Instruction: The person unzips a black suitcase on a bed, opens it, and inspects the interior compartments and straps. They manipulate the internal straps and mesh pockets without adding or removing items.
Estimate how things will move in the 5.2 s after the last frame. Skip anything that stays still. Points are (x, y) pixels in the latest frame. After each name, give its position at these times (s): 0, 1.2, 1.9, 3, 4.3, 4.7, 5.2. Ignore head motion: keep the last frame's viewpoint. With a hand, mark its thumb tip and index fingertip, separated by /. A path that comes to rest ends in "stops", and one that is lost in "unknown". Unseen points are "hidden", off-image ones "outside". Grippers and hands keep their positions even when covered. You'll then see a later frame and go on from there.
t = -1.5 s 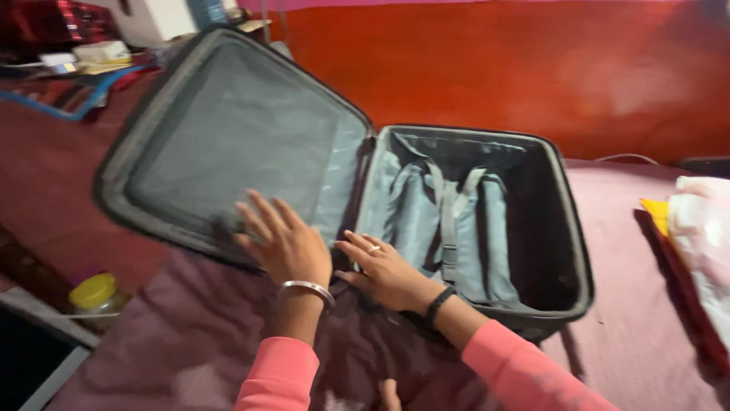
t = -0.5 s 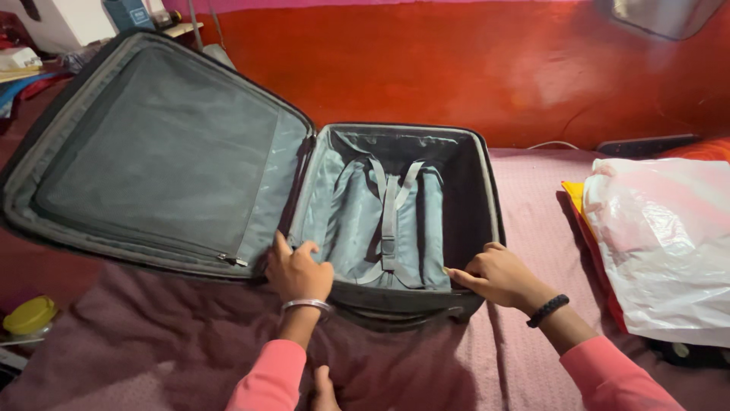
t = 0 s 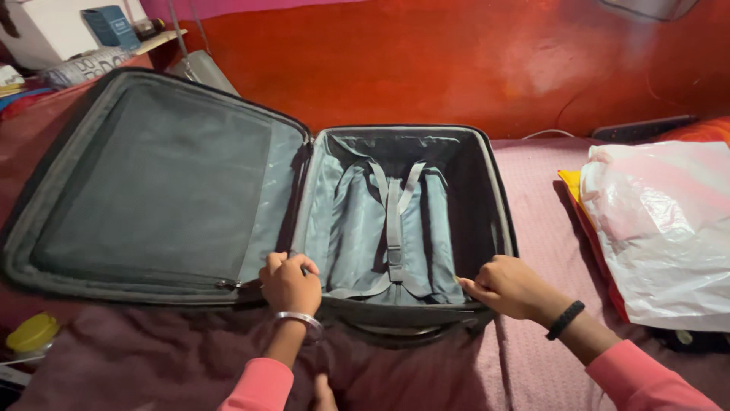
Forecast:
black suitcase: (302, 211) (313, 232) (317, 231) stops
grey buckled packing strap: (394, 242) (394, 242) (394, 242) (394, 242) (392, 232) (407, 234) (415, 224)
left hand: (306, 275)/(312, 272) (300, 271)/(315, 259) (361, 288)/(342, 252) (382, 305)/(371, 288) (389, 255)/(389, 247) (394, 256)/(394, 251) (396, 263)/(405, 242)
right hand: (462, 283)/(498, 298) (460, 288)/(499, 305) (427, 304)/(449, 315) (424, 309)/(427, 292) (422, 281)/(424, 267) (418, 258)/(405, 263) (424, 266)/(422, 230)

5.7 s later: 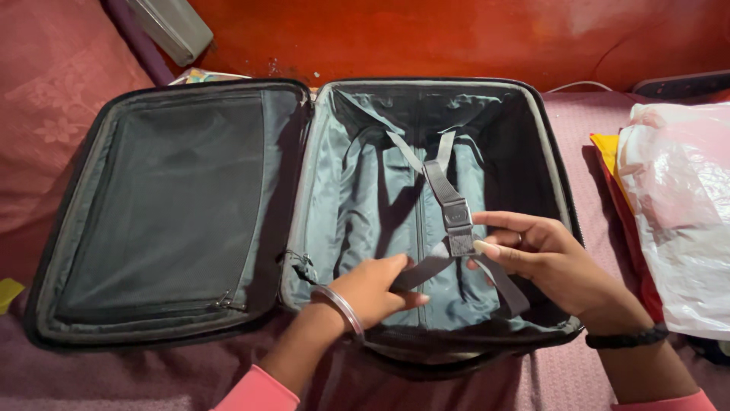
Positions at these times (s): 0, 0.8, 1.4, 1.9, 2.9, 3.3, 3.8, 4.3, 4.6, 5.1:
grey buckled packing strap: (455, 211) (432, 245) (412, 237) (423, 247) (429, 252) (427, 247) (437, 237) (422, 228) (427, 227) (428, 230)
left hand: (426, 299)/(406, 278) (389, 294)/(374, 280) (383, 305)/(379, 294) (407, 318)/(411, 296) (404, 306)/(393, 298) (425, 272)/(413, 261) (441, 255)/(413, 251) (424, 241)/(417, 232) (421, 242)/(414, 213) (432, 245)/(422, 220)
right hand: (488, 247)/(469, 225) (460, 276)/(456, 274) (446, 309)/(449, 299) (443, 313)/(427, 272) (428, 315)/(428, 285) (424, 312)/(424, 278) (425, 310)/(426, 279) (427, 312)/(428, 298) stops

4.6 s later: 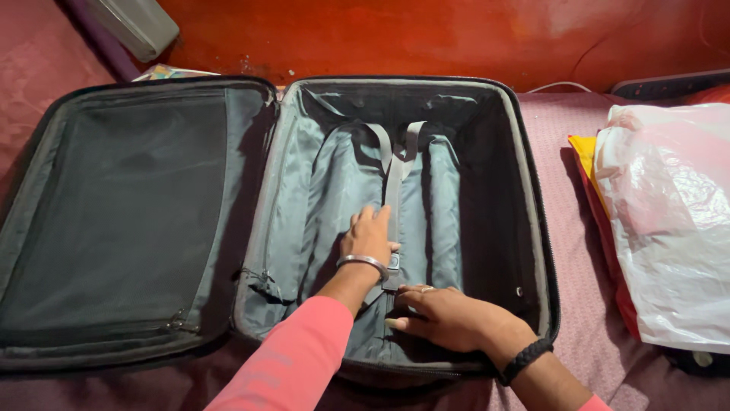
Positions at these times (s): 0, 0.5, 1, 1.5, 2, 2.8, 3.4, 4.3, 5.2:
grey buckled packing strap: (394, 234) (394, 238) (379, 265) (379, 265) (379, 265) (382, 256) (385, 253) (382, 254) (392, 255)
left hand: (394, 246)/(386, 216) (405, 248)/(395, 222) (367, 276)/(352, 265) (311, 318)/(309, 305) (307, 351)/(313, 339) (384, 278)/(391, 262) (394, 269)/(385, 272) (394, 272)/(389, 277) (402, 273)/(405, 278)
right hand: (393, 325)/(397, 308) (392, 324)/(397, 308) (397, 329)/(403, 308) (388, 341)/(394, 313) (422, 361)/(388, 349) (399, 323)/(401, 308) (394, 325)/(396, 309) (396, 299)/(398, 294) (412, 252)/(402, 256)

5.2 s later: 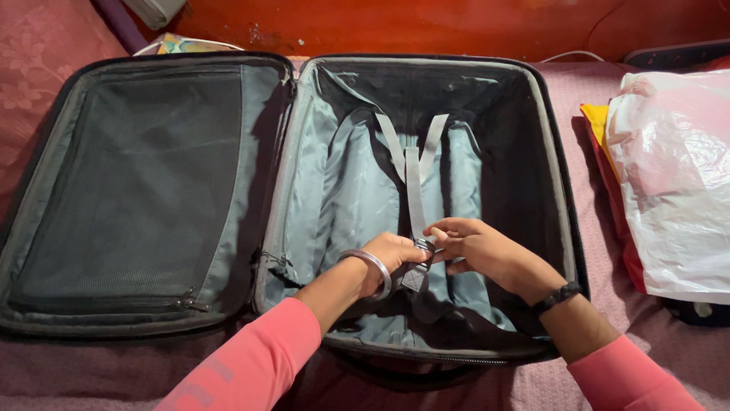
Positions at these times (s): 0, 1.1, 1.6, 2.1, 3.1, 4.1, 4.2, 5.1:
grey buckled packing strap: (421, 237) (441, 231) (436, 224) (454, 202) (430, 239) (428, 237) (427, 236) (430, 231)
left hand: (424, 254)/(427, 259) (445, 273)/(435, 275) (426, 258)/(416, 262) (407, 265)/(403, 254) (416, 276)/(402, 264) (353, 243)/(339, 229) (336, 238)/(321, 225) (292, 229)/(267, 209)
right hand: (437, 233)/(425, 237) (442, 228)/(442, 232) (445, 213)/(441, 214) (477, 189)/(467, 189) (431, 259)/(435, 239) (427, 300)/(417, 256) (427, 306)/(414, 261) (400, 331)/(382, 294)

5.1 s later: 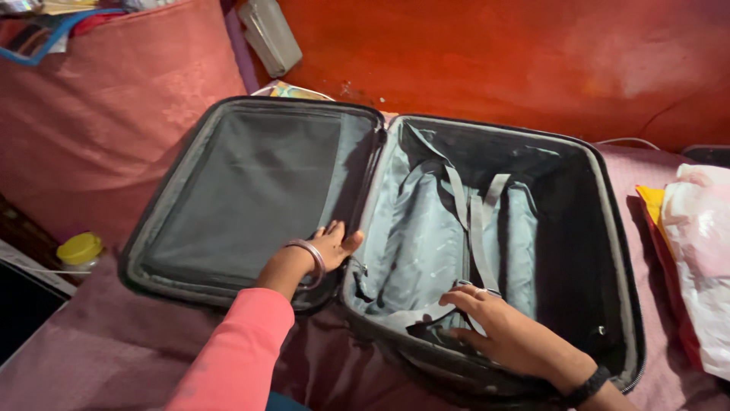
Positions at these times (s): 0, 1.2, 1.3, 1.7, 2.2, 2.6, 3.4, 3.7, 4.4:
left hand: (364, 238)/(341, 220) (303, 238)/(276, 221) (313, 233)/(295, 214) (310, 225)/(288, 214) (289, 232)/(250, 229) (339, 233)/(320, 242) (357, 274)/(373, 227) (388, 308)/(383, 309) (394, 341)/(403, 319)
right hand: (450, 333)/(438, 301) (343, 228)/(342, 229) (342, 230)/(340, 228) (334, 234)/(334, 227) (333, 228)/(335, 227) (336, 241)/(335, 236) (374, 351)/(354, 297) (404, 363)/(375, 317) (463, 376)/(434, 347)

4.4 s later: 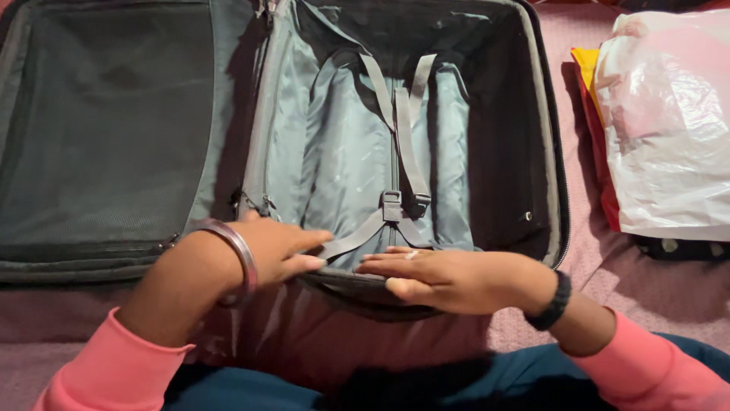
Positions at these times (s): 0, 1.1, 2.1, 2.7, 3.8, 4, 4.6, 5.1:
grey buckled packing strap: (413, 186) (413, 186) (413, 186) (413, 186) (403, 181) (398, 169) (398, 166) (406, 168)
left hand: (321, 266)/(332, 239) (324, 274)/(325, 261) (337, 275)/(329, 252) (342, 276)/(338, 249) (358, 231)/(349, 208) (370, 203)/(358, 197) (386, 179)/(390, 171) (399, 184)/(401, 184)
right hand: (387, 291)/(361, 265) (380, 281)/(357, 271) (394, 283)/(370, 266) (438, 280)/(405, 260) (439, 230)/(408, 206) (425, 220)/(407, 182) (423, 194)/(418, 178) (430, 197)/(419, 191)

